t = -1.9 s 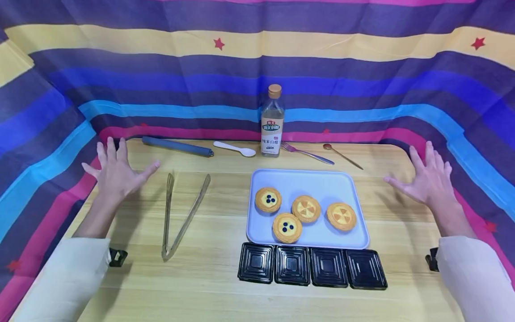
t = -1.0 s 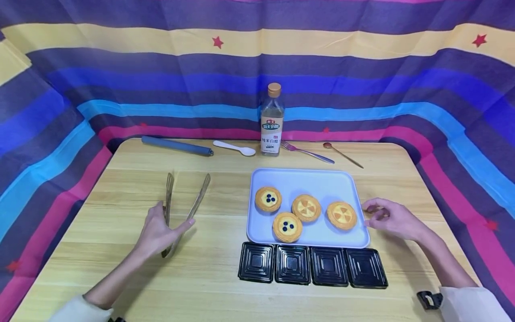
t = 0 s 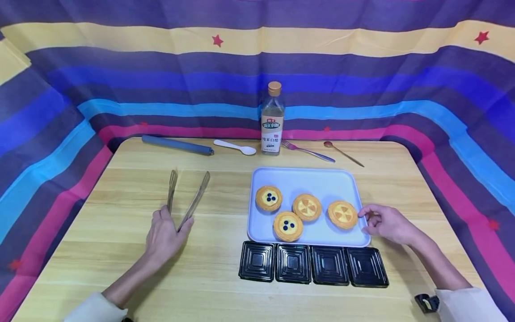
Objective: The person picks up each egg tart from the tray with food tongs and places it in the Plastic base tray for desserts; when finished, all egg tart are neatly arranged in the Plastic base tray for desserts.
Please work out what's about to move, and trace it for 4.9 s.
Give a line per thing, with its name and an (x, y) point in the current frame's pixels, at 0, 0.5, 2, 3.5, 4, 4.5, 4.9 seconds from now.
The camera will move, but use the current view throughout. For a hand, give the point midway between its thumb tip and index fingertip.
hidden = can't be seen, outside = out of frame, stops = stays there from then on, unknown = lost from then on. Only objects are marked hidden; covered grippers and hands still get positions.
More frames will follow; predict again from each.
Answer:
metal food tongs: (179, 212) (181, 201) (227, 201) (231, 203) (228, 202) (214, 215) (213, 233)
egg tart with blueberries: (269, 198) (269, 198) (269, 198) (268, 199) (266, 198) (258, 208) (260, 227)
left hand: (174, 214) (173, 206) (219, 205) (224, 206) (219, 206) (207, 218) (205, 236)

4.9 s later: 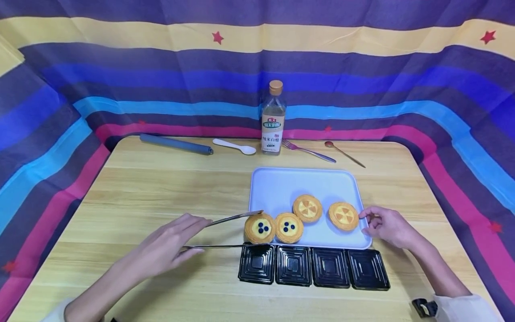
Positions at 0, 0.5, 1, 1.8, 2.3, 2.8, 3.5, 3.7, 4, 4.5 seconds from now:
metal food tongs: (212, 235) (209, 256) (207, 262) (206, 266) (204, 250) (231, 235) (248, 224) stops
egg tart with blueberries: (260, 229) (261, 251) (259, 257) stops
left hand: (204, 238) (204, 260) (201, 267) (199, 271) (198, 253) (224, 236) (240, 229) stops

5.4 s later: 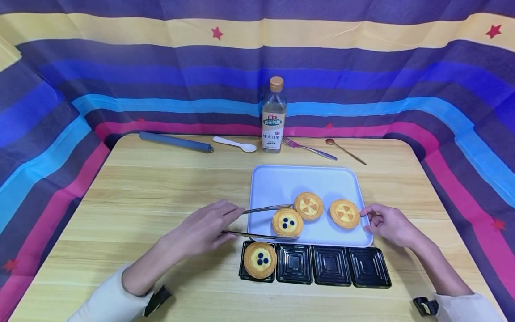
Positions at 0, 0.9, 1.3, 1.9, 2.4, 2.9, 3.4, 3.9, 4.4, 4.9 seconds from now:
metal food tongs: (248, 223) (250, 241) (253, 255) (254, 256) (254, 256) (252, 256) (255, 237) (266, 214) (273, 207) (274, 207)
egg tart with blueberries: (287, 223) (295, 245) (297, 261) stops
left hand: (239, 227) (244, 246) (243, 259) (245, 260) (245, 259) (244, 260) (248, 240) (257, 217) (264, 211) (266, 211)

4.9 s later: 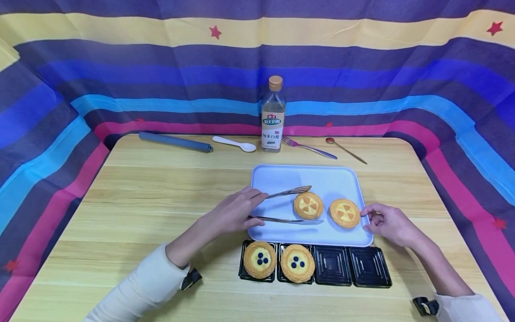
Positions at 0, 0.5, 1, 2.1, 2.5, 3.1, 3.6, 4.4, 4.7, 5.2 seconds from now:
metal food tongs: (274, 207) (273, 206) (274, 206) (277, 212) (285, 228) (293, 254) (292, 256) (290, 257) (292, 256) (294, 231)
egg tart with orange wedges: (308, 206) (308, 205) (308, 205) (316, 212) (328, 231) (339, 262) (337, 264) stops
left hand: (265, 211) (265, 210) (265, 209) (268, 216) (275, 231) (285, 256) (284, 259) (283, 262) (285, 259) (288, 235)

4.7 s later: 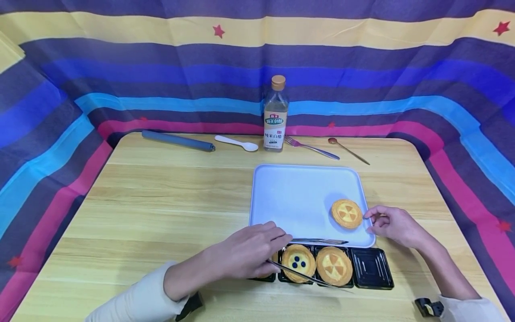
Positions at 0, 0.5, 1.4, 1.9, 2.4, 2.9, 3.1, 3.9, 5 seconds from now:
metal food tongs: (293, 256) (295, 231) (308, 209) (313, 208) (314, 209) (308, 212) (306, 214) (315, 225) (336, 255)
egg tart with orange wedges: (347, 213) (347, 213) (347, 213) (347, 213) (347, 213) (342, 217) (340, 219) (352, 232) (376, 268)
left hand: (286, 259) (290, 235) (302, 213) (307, 213) (306, 213) (300, 217) (298, 218) (306, 228) (329, 257)
right hand: (368, 228) (368, 228) (369, 228) (369, 228) (368, 228) (369, 223) (368, 219) (367, 213) (366, 212)

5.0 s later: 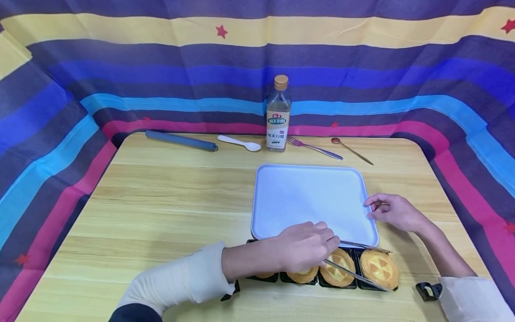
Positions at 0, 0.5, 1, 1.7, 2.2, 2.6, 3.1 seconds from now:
metal food tongs: (339, 256) (342, 257) (340, 257) (333, 260) (304, 248) (250, 214) (201, 199)
left hand: (331, 258) (334, 261) (332, 261) (325, 264) (295, 250) (246, 219) (194, 206)

